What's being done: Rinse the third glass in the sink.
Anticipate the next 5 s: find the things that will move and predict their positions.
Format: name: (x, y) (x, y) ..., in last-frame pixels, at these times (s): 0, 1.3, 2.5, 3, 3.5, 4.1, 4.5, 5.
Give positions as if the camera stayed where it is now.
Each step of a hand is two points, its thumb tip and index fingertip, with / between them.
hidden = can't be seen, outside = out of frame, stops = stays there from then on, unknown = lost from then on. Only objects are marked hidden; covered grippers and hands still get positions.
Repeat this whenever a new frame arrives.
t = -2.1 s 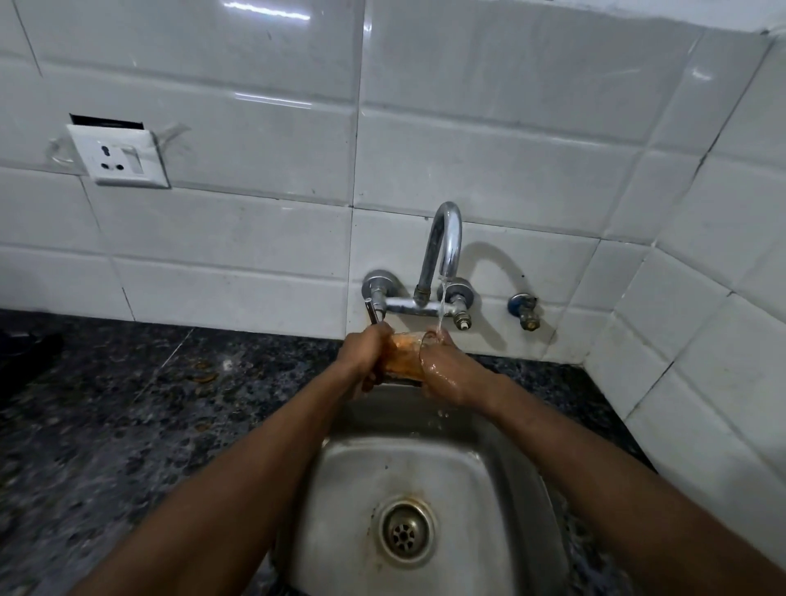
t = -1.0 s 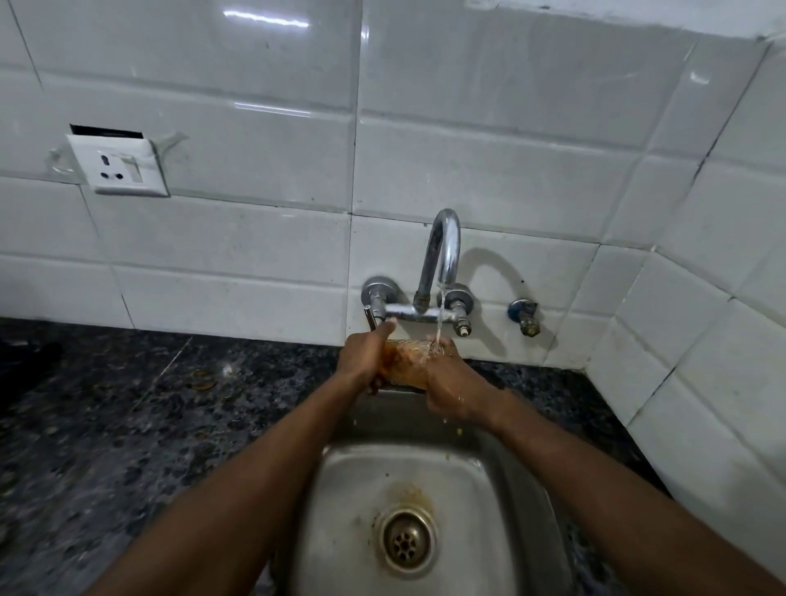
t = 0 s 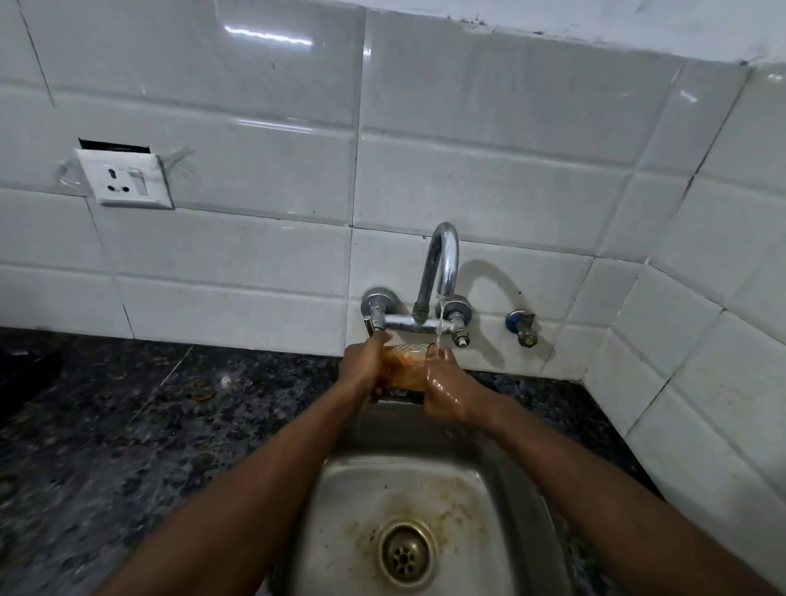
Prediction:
small clear drinking glass: (404, 369) (410, 369) (409, 391) (413, 384) (418, 379) (427, 384) (422, 385) (426, 378)
left hand: (388, 332)/(395, 352) (376, 337)/(388, 358) (379, 354)/(384, 383) (412, 346)/(411, 361) (405, 339)/(405, 369) (423, 341)/(416, 366) (414, 340)/(409, 362) (428, 332)/(423, 363)
right hand: (428, 387)/(401, 380) (412, 402)/(377, 370) (407, 380)/(414, 375) (403, 416)/(408, 386) (412, 406)/(415, 357) (419, 411)/(423, 380) (415, 405)/(425, 363) (412, 402)/(423, 356)

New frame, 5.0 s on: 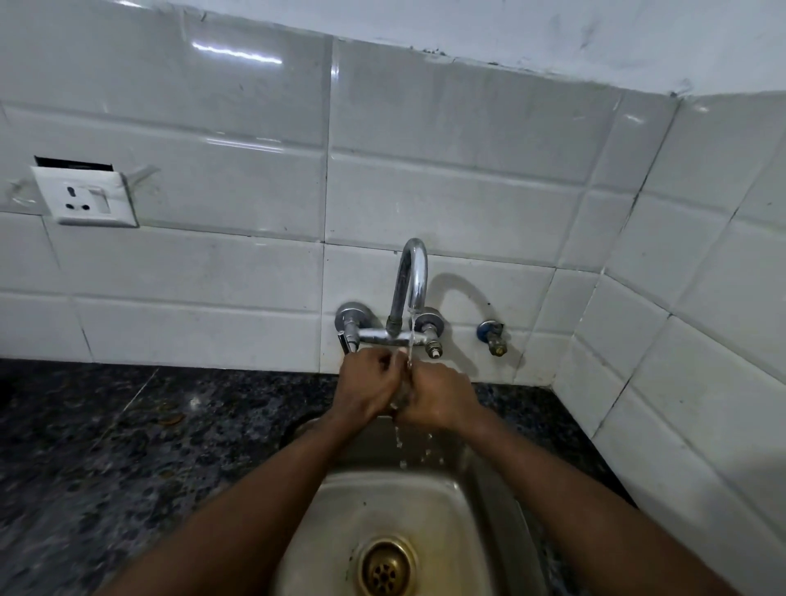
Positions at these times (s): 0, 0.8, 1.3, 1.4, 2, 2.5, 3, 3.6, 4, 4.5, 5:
small clear drinking glass: (400, 391) (407, 371) (399, 381) (393, 382) (397, 384) (390, 388) (396, 383) (399, 381) (406, 389) (415, 400) (413, 385)
left hand: (400, 345)/(397, 375) (381, 368)/(422, 378) (384, 353)/(389, 362) (374, 356)/(384, 372) (386, 338)/(392, 355) (385, 340)/(388, 361) (394, 342)/(393, 354) (403, 345)/(397, 354) (403, 348)/(396, 358) (364, 331)/(371, 373) (376, 373)/(394, 402)
right hand: (387, 415)/(397, 368) (378, 370)/(418, 338) (400, 342)/(396, 363) (402, 343)/(402, 367) (391, 401)/(390, 350) (384, 404)/(386, 360) (389, 418)/(384, 385) (384, 413)/(383, 382) (386, 419)/(384, 384) (386, 403)/(411, 373) (384, 378)/(419, 357)

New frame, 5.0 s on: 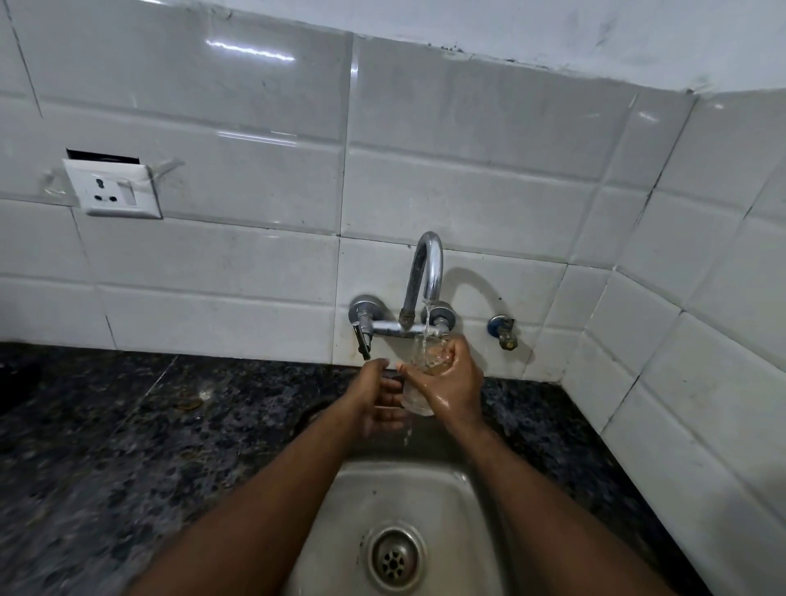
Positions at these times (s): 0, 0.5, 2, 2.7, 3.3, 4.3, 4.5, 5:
small clear drinking glass: (426, 375) (413, 380) (401, 377) (398, 369) (395, 372) (401, 384) stops
left hand: (390, 363)/(407, 392) (407, 333)/(397, 354) (377, 360)/(386, 373) (368, 344)/(383, 359) (364, 342)/(378, 355) (385, 375)/(390, 379) (383, 355)/(390, 366) (383, 365)/(391, 375)
right hand: (398, 367)/(433, 347) (424, 351)/(414, 383) (418, 404)/(379, 394) (398, 377)/(383, 368) (403, 405)/(364, 370) (410, 396)/(399, 397) (408, 403)/(384, 396) (414, 392)/(415, 389)

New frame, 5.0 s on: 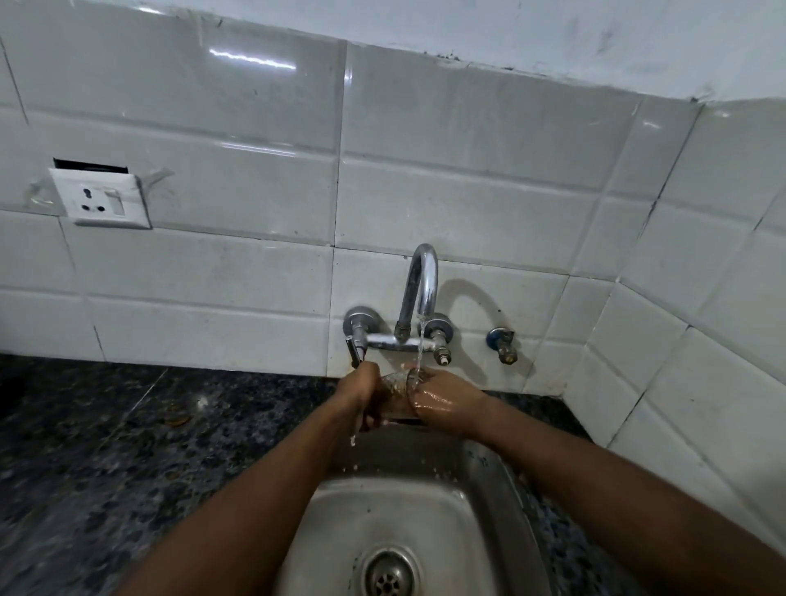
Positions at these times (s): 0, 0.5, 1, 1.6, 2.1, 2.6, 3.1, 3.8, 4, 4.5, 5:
small clear drinking glass: (395, 394) (396, 387) (394, 390) (400, 404) (405, 393) (396, 389) (403, 382) (412, 393) (412, 392) (407, 382) (405, 383)
left hand: (377, 381)/(385, 392) (358, 361)/(378, 374) (370, 373)/(410, 396) (371, 400)/(396, 423) (386, 369)/(394, 388) (369, 351)/(370, 370) (358, 373)/(377, 394) (355, 336)/(358, 345) (358, 338)/(358, 342) (377, 381)/(399, 411) (419, 349)/(402, 365)
right hand: (409, 410)/(410, 406) (413, 401)/(370, 383) (409, 401)/(391, 407) (409, 409)/(406, 412) (412, 407)/(391, 406) (393, 416)/(406, 374) (382, 391)/(404, 349) (393, 399)/(406, 353) (393, 397)/(406, 350) (393, 379)/(415, 350) (386, 405)/(385, 390)

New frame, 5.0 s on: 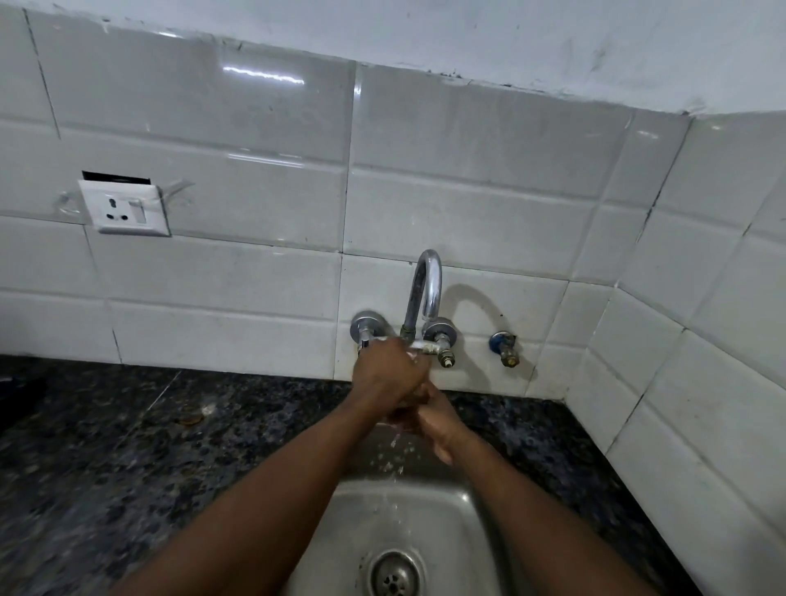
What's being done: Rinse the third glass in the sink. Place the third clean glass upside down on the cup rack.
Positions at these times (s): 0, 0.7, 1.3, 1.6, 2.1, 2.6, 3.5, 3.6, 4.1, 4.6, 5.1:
small clear drinking glass: (410, 383) (406, 380) (395, 398) (356, 426) (195, 411) outside outside outside outside outside outside
left hand: (424, 350)/(407, 366) (370, 342)/(360, 361) (373, 387)/(364, 393) (337, 385)/(335, 411) (142, 394)/(133, 421) outside outside outside outside outside outside
right hand: (392, 404)/(391, 390) (390, 372)/(409, 354) (378, 398)/(399, 377) (339, 436)/(359, 408) (173, 440)/(204, 396) outside outside outside outside outside outside

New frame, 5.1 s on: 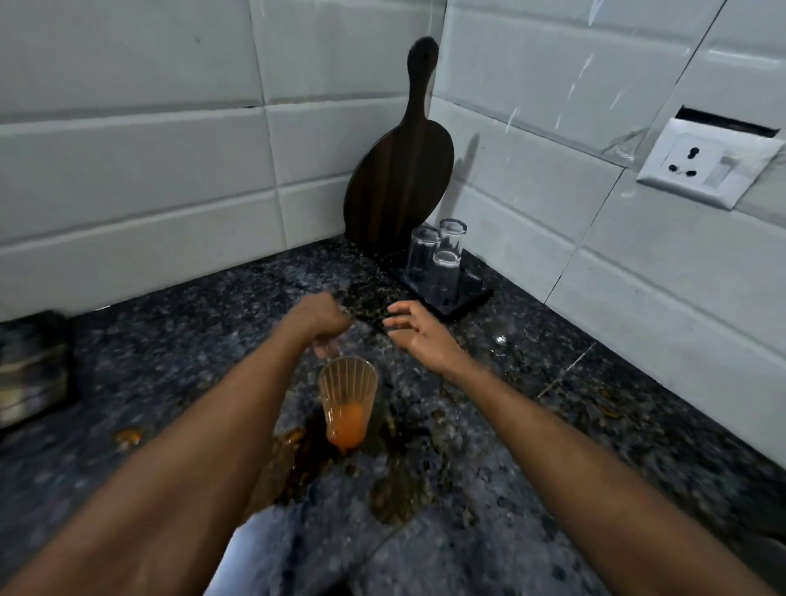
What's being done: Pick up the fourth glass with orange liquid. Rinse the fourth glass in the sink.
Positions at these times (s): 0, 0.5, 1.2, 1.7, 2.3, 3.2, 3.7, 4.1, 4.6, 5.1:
tall ribbed drinking glass: (348, 402) (357, 398) outside outside outside outside outside outside outside outside
left hand: (339, 321)/(335, 342) (340, 356)/(338, 384) (734, 455)/(732, 473) outside outside outside outside outside outside outside
right hand: (393, 335)/(390, 313) (346, 416)/(355, 362) outside outside outside outside outside outside outside outside

